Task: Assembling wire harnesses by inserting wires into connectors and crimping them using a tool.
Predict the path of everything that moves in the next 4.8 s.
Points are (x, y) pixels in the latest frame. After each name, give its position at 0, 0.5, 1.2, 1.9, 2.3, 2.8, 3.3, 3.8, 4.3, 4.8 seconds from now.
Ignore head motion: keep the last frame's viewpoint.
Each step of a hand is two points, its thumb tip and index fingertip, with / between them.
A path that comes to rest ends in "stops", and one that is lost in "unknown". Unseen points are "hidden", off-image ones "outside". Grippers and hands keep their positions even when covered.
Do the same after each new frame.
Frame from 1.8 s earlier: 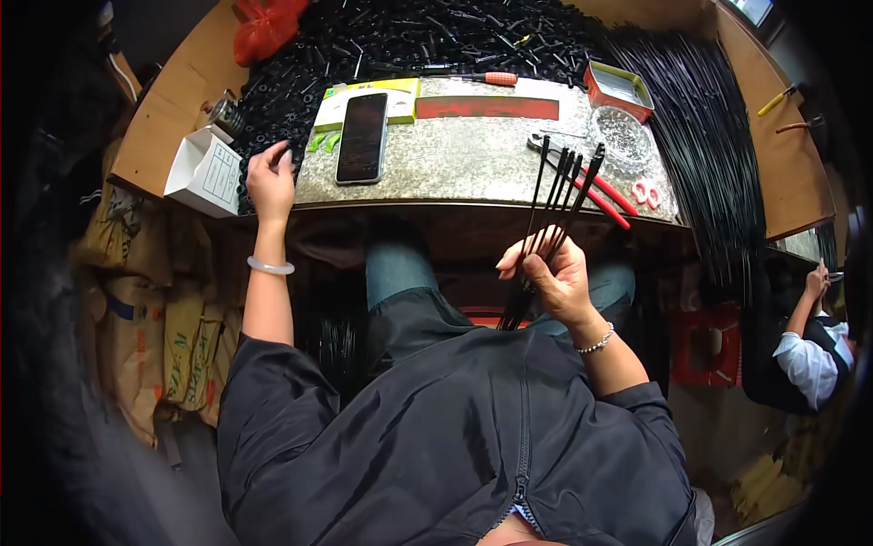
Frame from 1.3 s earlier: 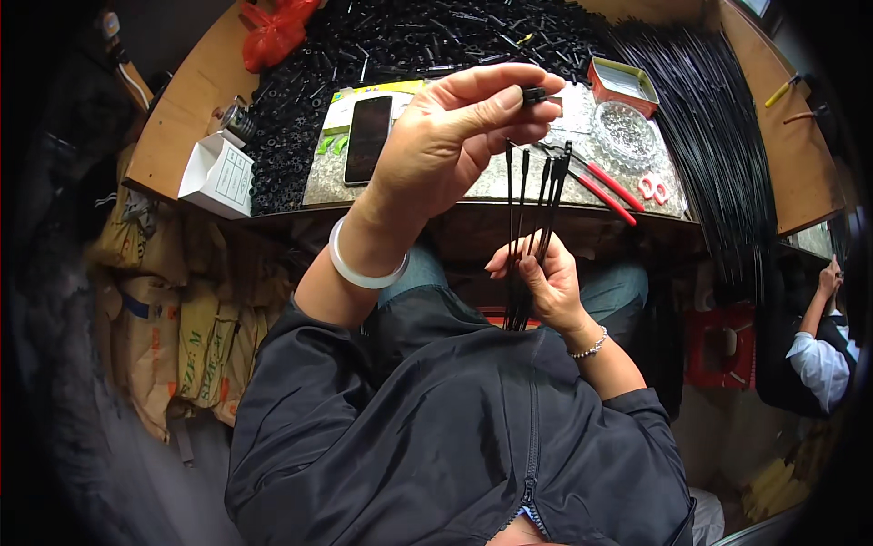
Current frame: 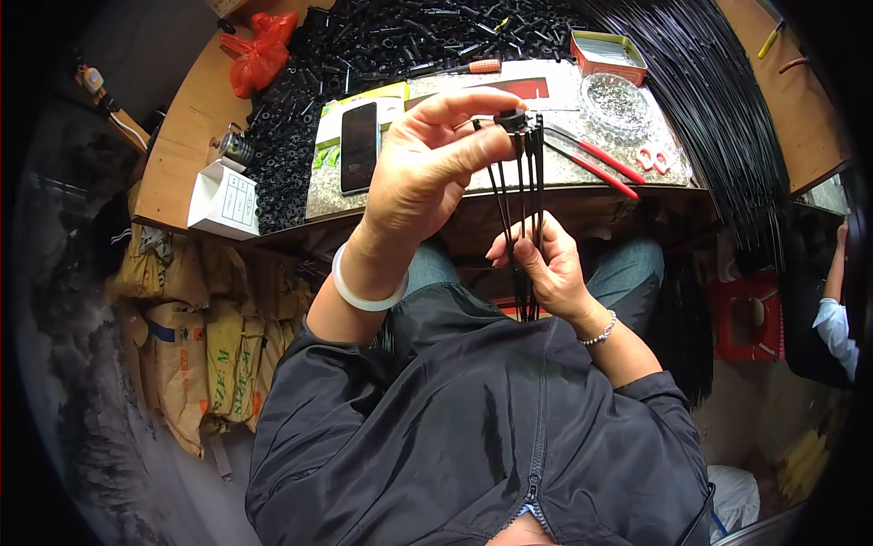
bundle of black umbrella ribs: (525, 221) (528, 218) (535, 216) (536, 209) (524, 219) (503, 204) (508, 219) (487, 188) (434, 226) (435, 246)
black plastic cylindrical connector: (511, 121) (526, 135) (543, 146) (521, 134) (506, 139) (470, 135) (487, 156) (437, 153) (412, 167) (424, 168)
red-handled pincer pliers: (584, 153) (584, 153) (584, 153) (584, 153) (584, 153) (584, 153) (584, 153) (584, 153) (563, 163) (552, 183)
left hand: (489, 132)/(508, 93) (514, 159)/(523, 112) (513, 175)/(530, 132) (526, 160)/(536, 105) (535, 170)/(541, 124) (510, 157)/(502, 64) (547, 141)/(567, 152) (488, 126)/(501, 117) (439, 138)/(462, 134) (445, 150)/(466, 143)
right hand: (519, 246)/(512, 242) (527, 232)/(515, 221) (549, 201)/(521, 194) (534, 196)/(541, 188) (536, 198)/(520, 195) (496, 208)/(493, 197) (509, 222)/(508, 184) (573, 172)/(585, 171) (573, 203)/(576, 183) (566, 230)/(581, 209)

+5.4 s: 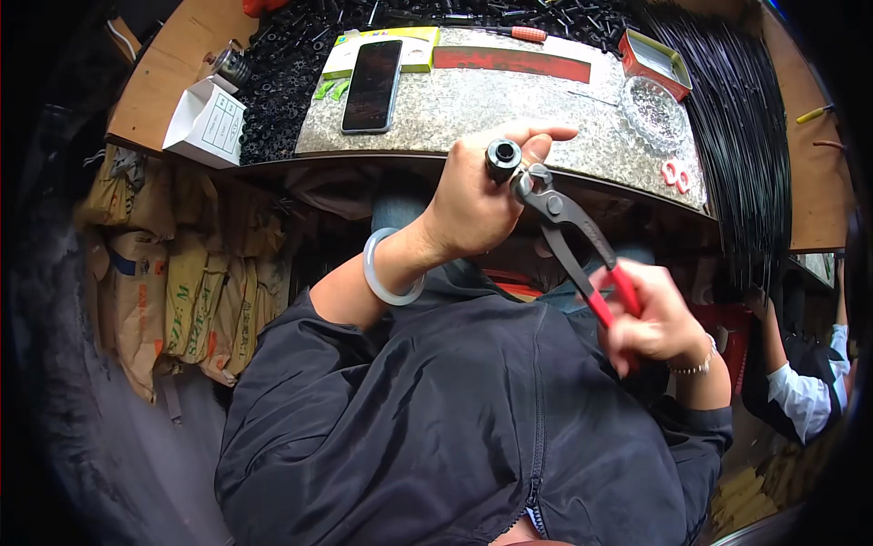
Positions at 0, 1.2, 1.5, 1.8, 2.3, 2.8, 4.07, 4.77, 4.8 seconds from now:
bundle of black umbrella ribs: (491, 225) (522, 187) (516, 202) (513, 207) (536, 218) (533, 238) (520, 242) (514, 238) (513, 238)
black plastic cylindrical connector: (503, 157) (502, 129) (515, 137) (520, 138) (549, 158) (538, 186) (524, 173) stops
red-handled pincer pliers: (576, 246) (640, 128) (654, 98) (648, 96) (697, 137) (650, 239) (591, 330) (577, 320) (577, 321)
left hand: (549, 141)/(567, 138) (554, 111)/(571, 111) (555, 122)/(577, 122) (561, 123)/(584, 123) (590, 151)/(605, 151) (588, 178)/(598, 183) (584, 168)/(601, 149) (576, 166)/(594, 148) (576, 168)/(592, 147)
right hand: (606, 327)/(585, 280) (649, 152)/(657, 154) (663, 123)/(680, 120) (664, 121)/(675, 119) (647, 116)/(650, 112) (598, 173)/(610, 157) (539, 206)/(563, 187) (528, 199)/(551, 179) (529, 202)/(550, 179)

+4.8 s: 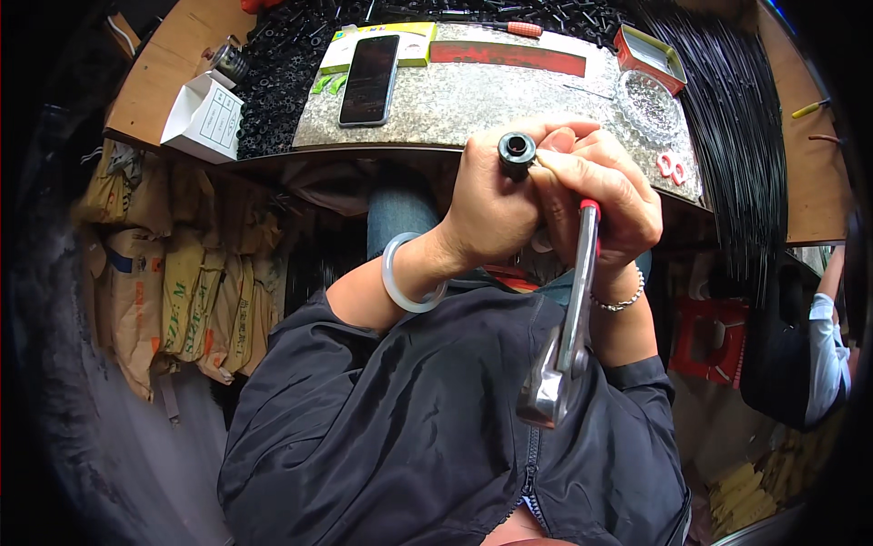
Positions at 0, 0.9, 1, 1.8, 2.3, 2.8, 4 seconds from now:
bundle of black umbrella ribs: (511, 218) (476, 210) (481, 211) (469, 217) (491, 223) (443, 214) (316, 328)
black plastic cylindrical connector: (517, 152) (480, 128) (489, 130) (485, 119) (508, 118) (451, 62) hidden
red-handled pincer pliers: (577, 298) (589, 217) (586, 213) (595, 191) (611, 191) (597, 134) (583, 155)
left hand: (573, 149)/(588, 132) (526, 108)/(552, 104) (537, 110)/(559, 110) (535, 108)/(555, 117) (562, 107)/(584, 122) (507, 67)/(537, 72) (329, 384)/(312, 368)
right hand: (528, 181)/(548, 157) (597, 266)/(572, 225) (600, 262)/(578, 229) (611, 230)/(606, 246) (640, 239)/(612, 236) (610, 186)/(606, 161) (578, 189)/(585, 171)

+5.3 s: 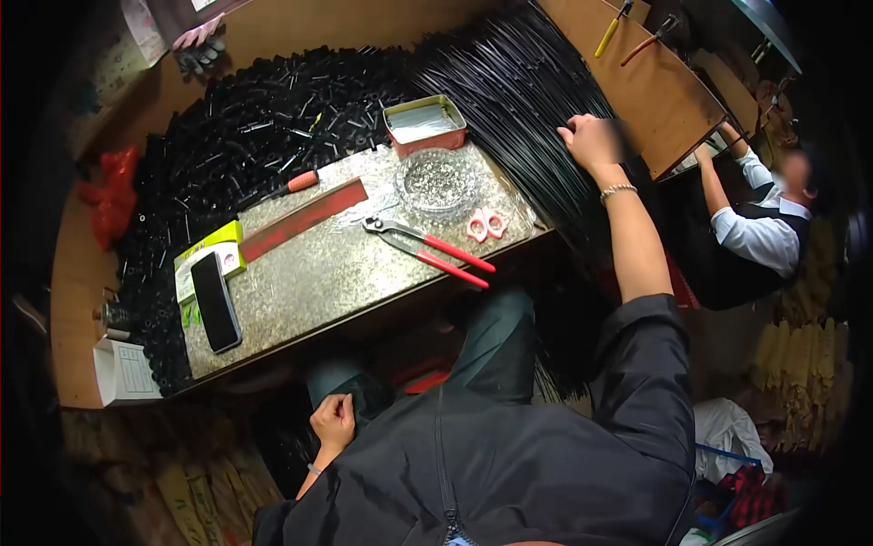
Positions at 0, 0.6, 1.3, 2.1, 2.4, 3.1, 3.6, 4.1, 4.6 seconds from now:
bundle of black umbrella ribs: hidden (576, 48) (565, 1) (190, 199) (178, 287) (284, 219) (314, 278) (313, 309) (309, 305)
left hand: (349, 398)/(346, 405) (343, 384)/(340, 390) (335, 389)/(333, 397) (305, 230)/(130, 177) (188, 259)/(156, 205) (309, 312)/(318, 301) (288, 307)/(289, 230) (326, 336)/(344, 318) (317, 316)/(339, 305)
right hand: (564, 130)/(574, 125) (611, 88)/(616, 95) (643, 53)/(656, 63) (394, 355)/(381, 322) (343, 448)/(334, 406) (372, 397)/(374, 409) (371, 344)/(368, 344) (373, 336)/(371, 324) (399, 133)/(402, 126)

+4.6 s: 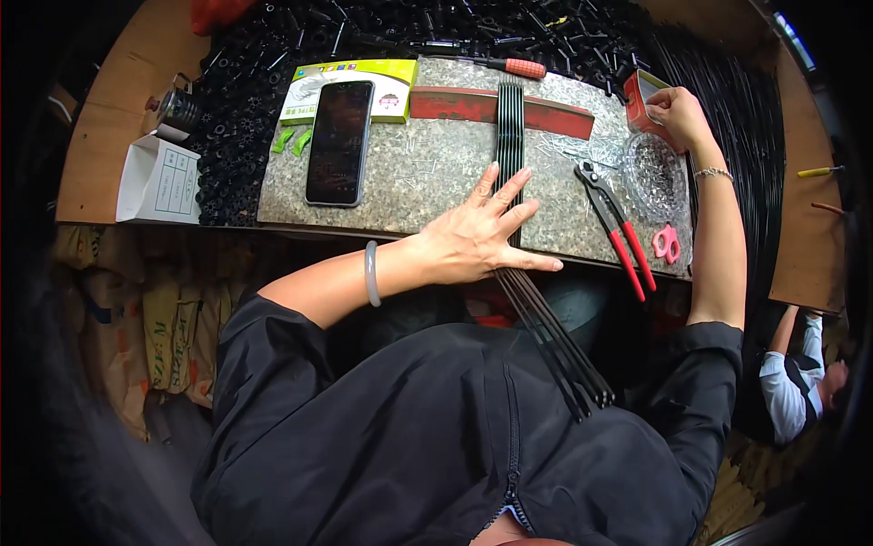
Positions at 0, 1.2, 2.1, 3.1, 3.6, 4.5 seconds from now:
left hand: (510, 255)/(563, 266) (510, 248)/(560, 252) (505, 246)/(557, 252) (500, 248)/(553, 250) (503, 245)/(556, 245) (507, 243)/(555, 242)
right hand: (653, 106)/(655, 100) (541, 90)/(547, 92) (531, 85)/(533, 85) (524, 78)/(529, 80) (517, 66)/(520, 67) (531, 79)/(540, 89)

